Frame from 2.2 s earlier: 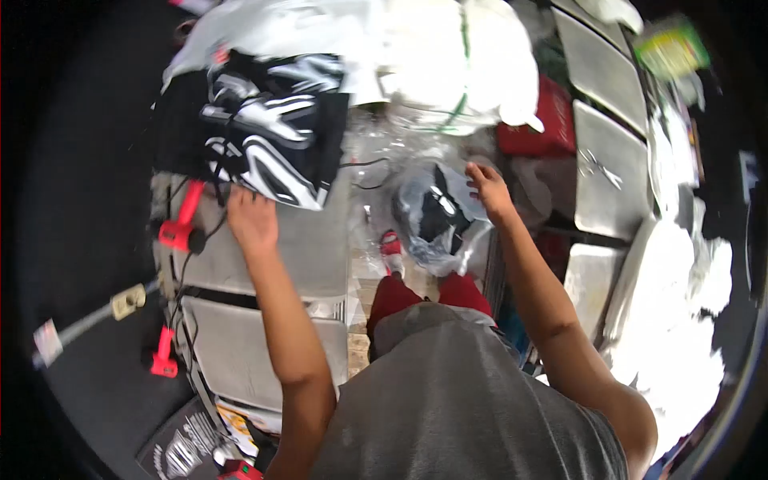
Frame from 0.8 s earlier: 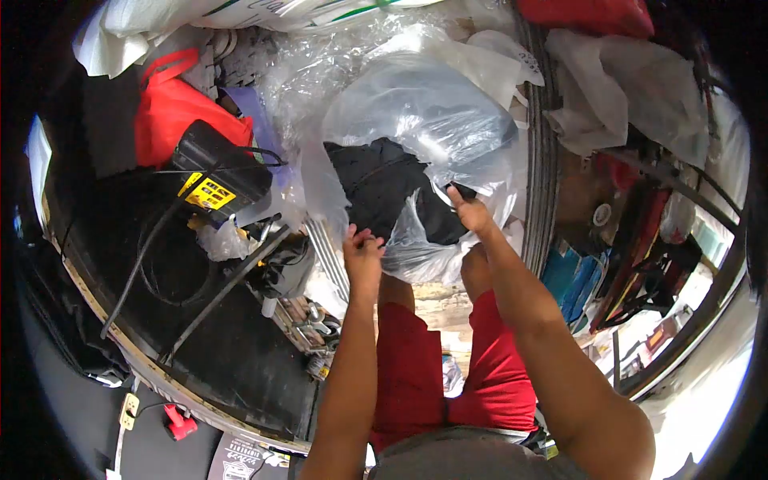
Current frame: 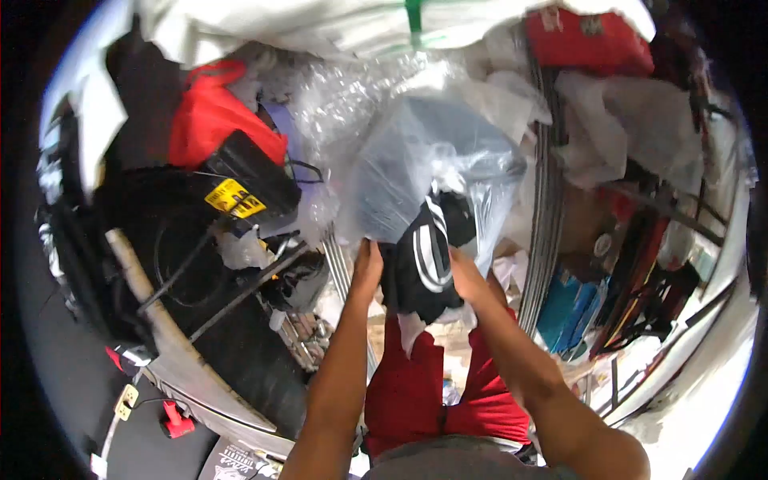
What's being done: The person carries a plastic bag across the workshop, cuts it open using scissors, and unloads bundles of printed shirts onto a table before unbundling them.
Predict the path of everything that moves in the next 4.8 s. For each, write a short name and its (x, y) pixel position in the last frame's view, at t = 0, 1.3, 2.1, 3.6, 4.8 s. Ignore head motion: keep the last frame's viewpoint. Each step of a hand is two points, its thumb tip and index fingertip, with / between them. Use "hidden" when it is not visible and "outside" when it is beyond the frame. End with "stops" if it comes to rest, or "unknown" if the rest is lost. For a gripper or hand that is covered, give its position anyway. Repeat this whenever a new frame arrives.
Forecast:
black printed shirt bundle with dark tie: (422, 254) (150, 367) stops
black printed shirt bundle with dark tie: hidden hidden (451, 184) outside (60, 251)
left hand: (372, 231)/(375, 233) (124, 430)/(119, 423) (439, 187)/(436, 181) outside (183, 463)/(184, 455)
right hand: (441, 246)/(436, 243) (257, 471)/(265, 455) (456, 204)/(463, 179) unknown

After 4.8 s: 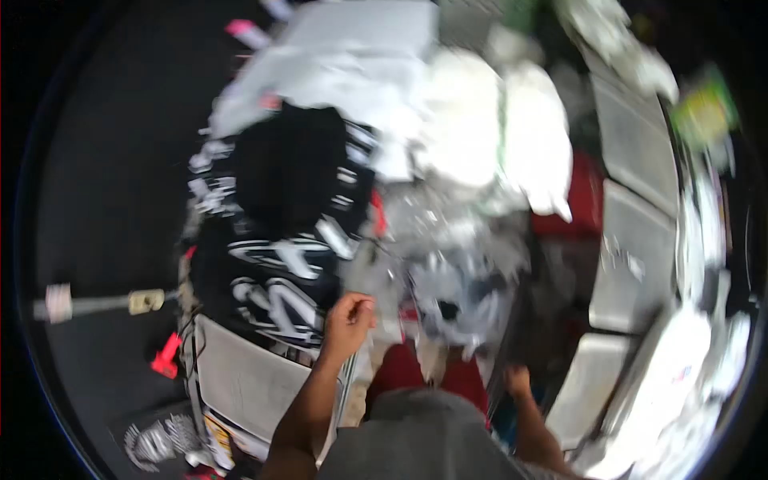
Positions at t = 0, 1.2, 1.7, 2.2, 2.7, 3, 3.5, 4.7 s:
black printed shirt bundle with dark tie: (286, 170) (286, 170) (286, 170) (286, 170) (283, 164) (280, 155) (279, 163) (285, 162)
left hand: (369, 296)/(369, 295) (422, 325)/(418, 315) (399, 326)/(398, 320) (292, 316)/(292, 305) (269, 229)/(229, 198) (237, 205)/(225, 185) (226, 210)/(218, 200) (210, 209)/(212, 192)
right hand: (505, 366)/(506, 360) (499, 325)/(499, 325) (450, 302)/(451, 298) (479, 325)/(479, 322) (501, 378)/(498, 379) (496, 387)/(496, 385) (512, 372)/(509, 372) (514, 373)/(513, 372)

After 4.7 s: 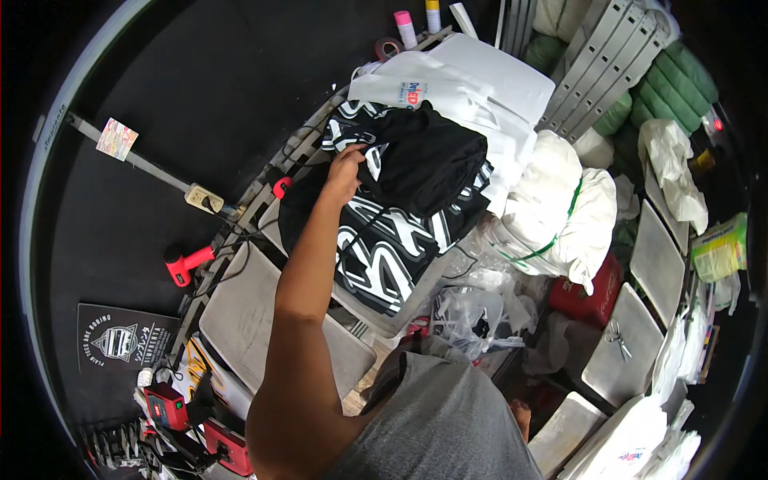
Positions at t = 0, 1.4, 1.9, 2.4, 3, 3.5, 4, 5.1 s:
left hand: (362, 155)/(367, 143) (364, 154)/(364, 148) (368, 157)/(367, 152) (379, 150)/(377, 151) (389, 150)/(386, 157) (384, 152)/(387, 159) (385, 153)/(388, 160) (459, 352)/(457, 349)
right hand: (515, 398)/(512, 398) (512, 405)/(508, 405) (513, 399)/(509, 400) (510, 401)/(506, 402) (407, 154)/(396, 144) (413, 143)/(413, 142) (416, 143)/(417, 142) (483, 387)/(485, 383)

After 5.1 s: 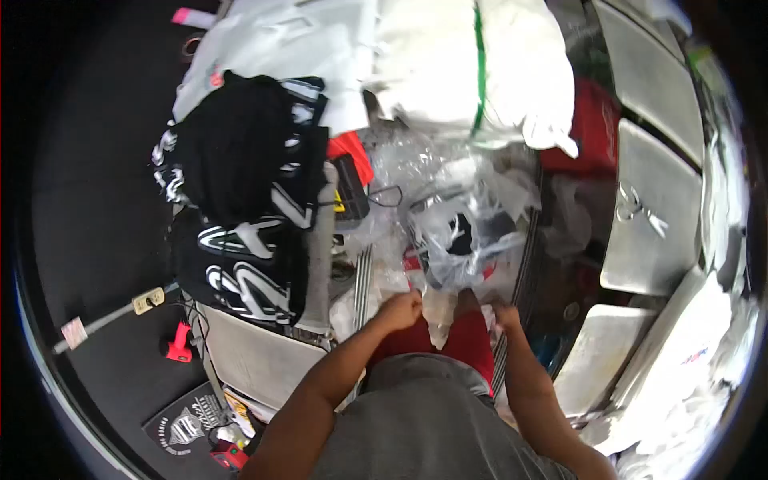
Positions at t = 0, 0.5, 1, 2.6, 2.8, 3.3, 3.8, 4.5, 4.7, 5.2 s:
translucent plastic bag: (462, 230) (462, 230) (461, 233) (429, 258) stops
black printed shirt bundle with white tie: (462, 230) (462, 230) (465, 224) (495, 264) (281, 341) (172, 316) (163, 318) (164, 317) (170, 310) (173, 306)
left hand: (420, 305)/(418, 302) (419, 273)/(416, 269) (440, 235)/(434, 238) (450, 251)/(472, 252) (307, 280)/(336, 254) (186, 326)/(201, 312) (207, 364)/(189, 354) (170, 332)/(168, 330) (169, 321)/(170, 316) (159, 310)/(166, 308)
right hand: (493, 311)/(494, 306) (494, 271)/(495, 275) (466, 249)/(471, 250) (517, 354)/(537, 312) outside/(494, 393) (215, 268)/(211, 234) (490, 302)/(495, 298) (504, 299)/(505, 296) (503, 301)/(503, 299) (506, 305)/(507, 302)

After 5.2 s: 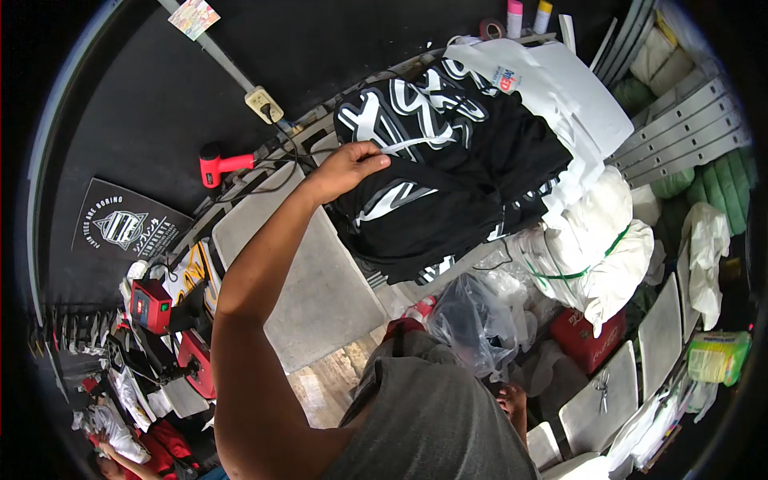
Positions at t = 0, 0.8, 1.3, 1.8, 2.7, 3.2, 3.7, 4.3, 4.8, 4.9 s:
translucent plastic bag: (474, 324) (474, 324) (474, 324) (474, 324) (474, 324) (474, 324) (474, 324) (474, 324) (504, 325) (484, 329)
black printed shirt bundle with white tie: (418, 180) (411, 178) (409, 180) (413, 178) (400, 174) (401, 178) (406, 178) (426, 182) stops
left hand: (388, 158)/(384, 163) (372, 210)/(366, 192) (370, 202)/(364, 189) (365, 187)/(360, 168) (373, 217)/(365, 214) (380, 222)/(370, 215) (379, 221)/(369, 216) (436, 353)/(435, 348) (484, 320)/(488, 307) (501, 326)/(509, 311)
right hand: (505, 384)/(505, 383) (497, 389)/(497, 384) (510, 374)/(508, 372) (506, 384)/(505, 383) (412, 198)/(414, 190) (415, 200)/(415, 190) (416, 197)/(417, 188) (492, 346)/(492, 344) (505, 347)/(511, 354) (467, 342)/(469, 342)

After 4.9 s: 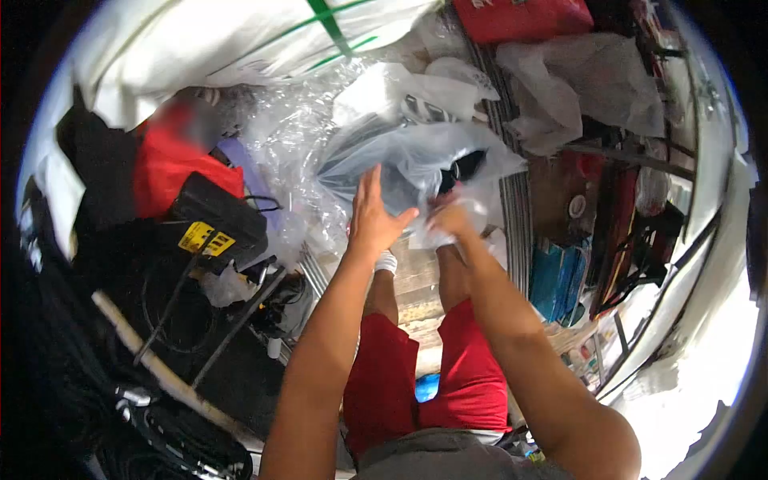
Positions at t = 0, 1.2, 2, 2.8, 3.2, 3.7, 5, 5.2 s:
translucent plastic bag: (420, 178) (399, 163) hidden (427, 192) (422, 206) (433, 244) (490, 228) (478, 218)
black printed shirt bundle: (408, 178) (407, 177) hidden (61, 356) hidden hidden hidden hidden
small dark shirt bundle: hidden hidden hidden (339, 202) (339, 202) (449, 159) (406, 157) (380, 164)
left hand: (408, 203)/(381, 168) (411, 223)/(398, 207) unknown
right hand: (431, 217)/(434, 208) (443, 203)/(440, 205) unknown

